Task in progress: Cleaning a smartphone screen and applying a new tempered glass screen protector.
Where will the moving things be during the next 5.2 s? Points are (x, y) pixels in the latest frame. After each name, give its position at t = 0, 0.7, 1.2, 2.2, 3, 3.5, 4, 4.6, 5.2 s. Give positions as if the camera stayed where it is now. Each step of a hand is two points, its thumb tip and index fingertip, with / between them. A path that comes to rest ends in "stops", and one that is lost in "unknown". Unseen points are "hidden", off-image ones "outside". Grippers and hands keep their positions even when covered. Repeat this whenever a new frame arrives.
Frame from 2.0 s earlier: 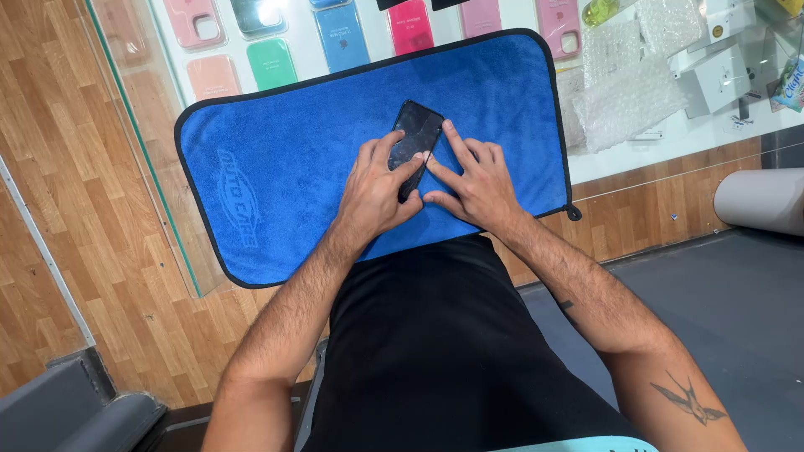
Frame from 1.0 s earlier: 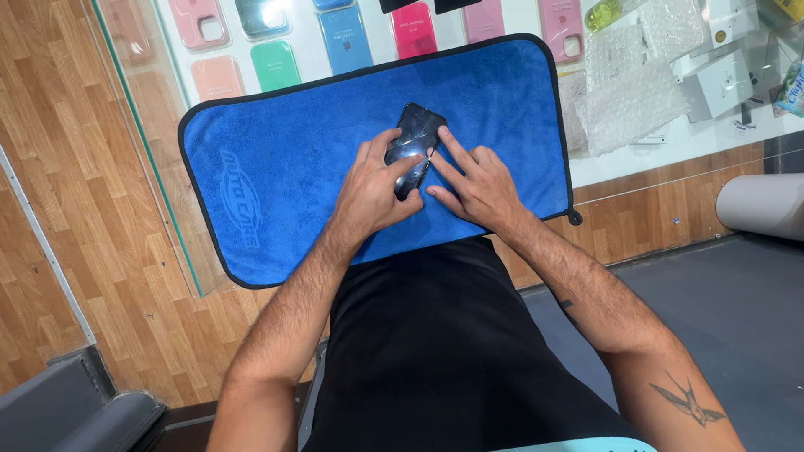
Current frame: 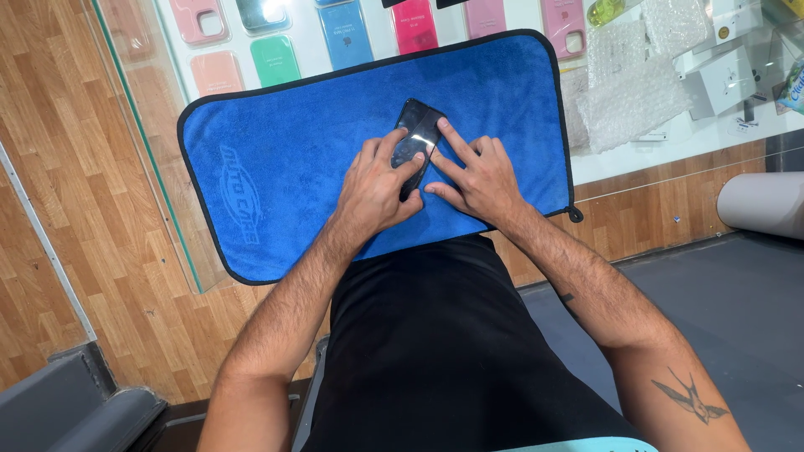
clear black-edged screen protector: (415, 146) (416, 145) (416, 143) (412, 143) (342, 161) (437, 228) (675, 247) outside outside
left hand: (413, 193)/(420, 161) (413, 191)/(421, 160) (413, 193)/(422, 160) (411, 192)/(416, 150) (349, 217)/(297, 152) (393, 249)/(416, 189) (583, 255)/(559, 182) (780, 291)/(803, 268) outside
right hand: (424, 183)/(426, 148) (428, 179)/(428, 150) (429, 173)/(429, 151) (430, 172)/(428, 147) (464, 173)/(473, 165) (438, 250)/(446, 196) (648, 270)/(732, 228) outside outside

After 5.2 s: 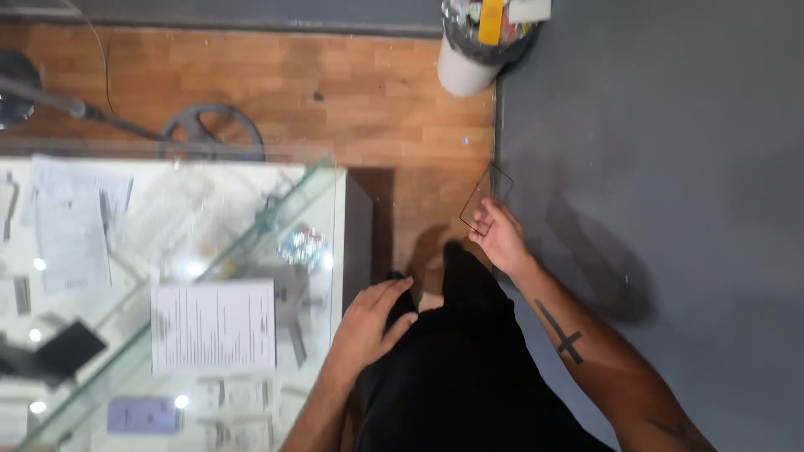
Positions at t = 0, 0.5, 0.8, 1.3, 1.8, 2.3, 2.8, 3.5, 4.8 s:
clear black-edged screen protector: (486, 198) (521, 20) outside hidden hidden hidden hidden hidden hidden
left hand: (413, 315)/(412, 281) (441, 143)/(427, 133) (432, 146)/(415, 154) (436, 132)/(420, 143) (432, 182)/(418, 186) (467, 366)/(456, 369) outside outside outside
right hand: (486, 200)/(484, 204) (521, 23)/(526, 19) outside outside (471, 74)/(472, 81) (424, 242)/(442, 234) outside outside outside

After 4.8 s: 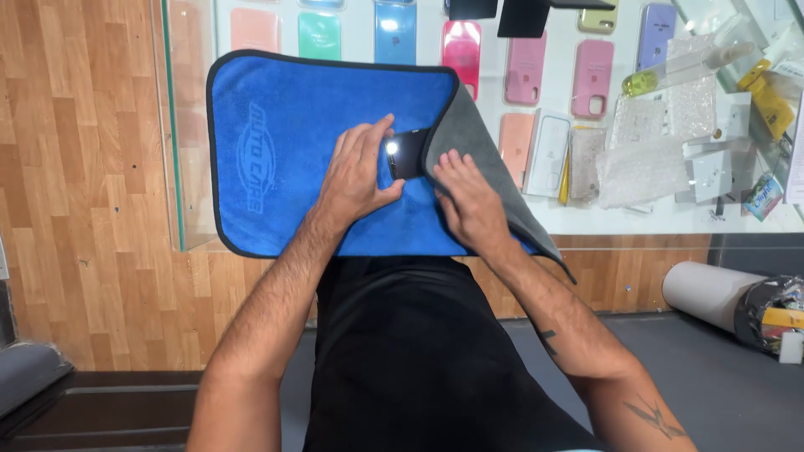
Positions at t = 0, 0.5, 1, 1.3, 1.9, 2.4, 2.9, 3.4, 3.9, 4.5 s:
black smartphone: (415, 153) (426, 148) (422, 154) (419, 153) (390, 157) (398, 156) (421, 152) (422, 152) (426, 157) (418, 160)
right hand: (436, 190)/(432, 168) (469, 179)/(469, 151) (447, 174)/(450, 148) (452, 175)/(452, 149) (398, 161)/(399, 134) (418, 187)/(415, 158) (454, 189)/(448, 167) (475, 187)/(471, 165) (514, 137)/(517, 121) (459, 166)/(452, 143)

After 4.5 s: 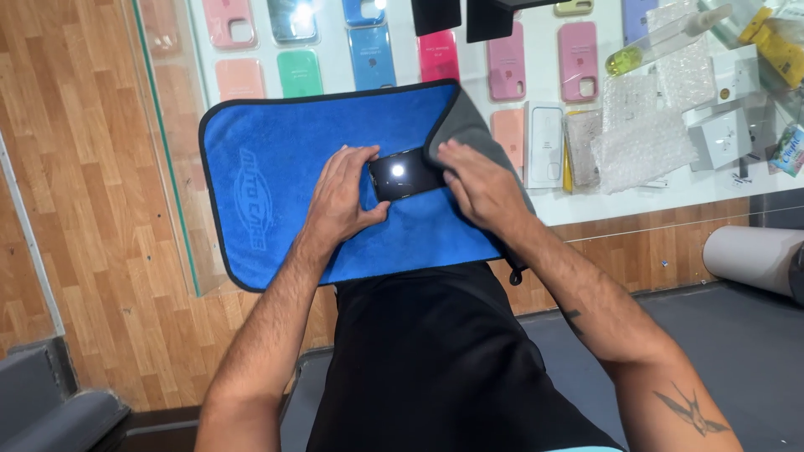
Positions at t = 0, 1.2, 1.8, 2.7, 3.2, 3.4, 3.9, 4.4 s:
blue and grey microfiber towel: (364, 182) (369, 185) (371, 186) (368, 186) (372, 185) (372, 193) (385, 196) (389, 190)
left hand: (386, 204)/(377, 147) (388, 204)/(379, 149) (387, 203)/(379, 147) (386, 205)/(379, 148) (388, 206)/(382, 149) (388, 207)/(382, 150) (353, 169)/(397, 113) (461, 220)/(403, 171)
right hand: (445, 176)/(435, 154) (456, 189)/(446, 167) (449, 209)/(439, 184) (455, 178)/(446, 155) (421, 186)/(414, 160) (457, 220)/(441, 200) (557, 144)/(537, 145) (572, 140)/(541, 125)

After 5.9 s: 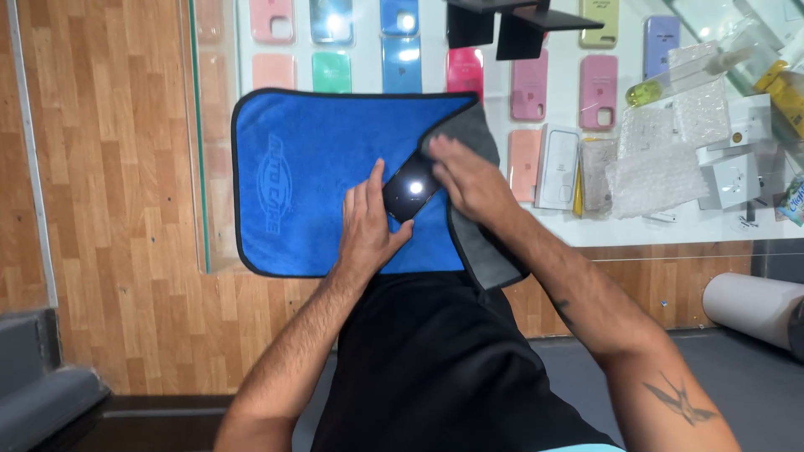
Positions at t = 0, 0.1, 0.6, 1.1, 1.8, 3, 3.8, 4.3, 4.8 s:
black smartphone: (412, 186) (408, 190) (399, 199) (420, 178) (416, 171) (421, 182) (408, 194) (412, 173) (419, 182)
right hand: (434, 171)/(429, 149) (418, 165)/(416, 142) (407, 206)/(398, 182) (441, 208)/(433, 189) (401, 219)/(392, 194) (464, 197)/(456, 182) (416, 182)/(413, 157) (412, 215)/(401, 194) (453, 188)/(447, 162)

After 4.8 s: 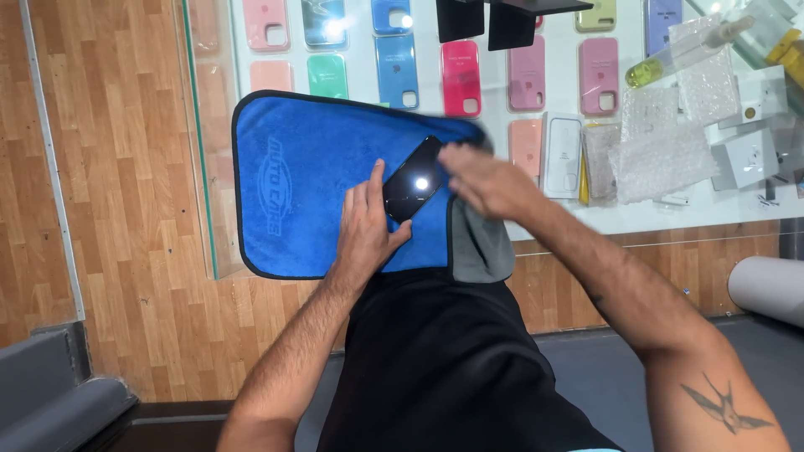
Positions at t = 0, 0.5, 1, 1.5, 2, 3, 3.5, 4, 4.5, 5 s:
black smartphone: (416, 180) (417, 176) (416, 180) (410, 190) (408, 173) (434, 196) (416, 181) (398, 184) (380, 187) (383, 188)
blue and grey microfiber towel: (372, 187) (373, 188) (371, 189) (372, 188) (367, 188) (393, 187) (370, 184) (351, 185) (360, 183) (361, 184)
left hand: (405, 222)/(380, 161) (406, 222)/(382, 161) (406, 223)/(381, 163) (405, 225)/(379, 163) (402, 228)/(377, 166) (389, 181)/(460, 133) (402, 215)/(357, 147) (385, 218)/(343, 148) (383, 222)/(356, 144) (389, 223)/(360, 146)
right hand: (450, 184)/(442, 158) (424, 216)/(416, 194) (443, 218)/(433, 199) (424, 170)/(421, 142) (400, 220)/(390, 198) (573, 133)/(549, 142) (489, 164)/(482, 173) (379, 207)/(368, 183) (399, 228)/(387, 205) (413, 221)/(399, 202)

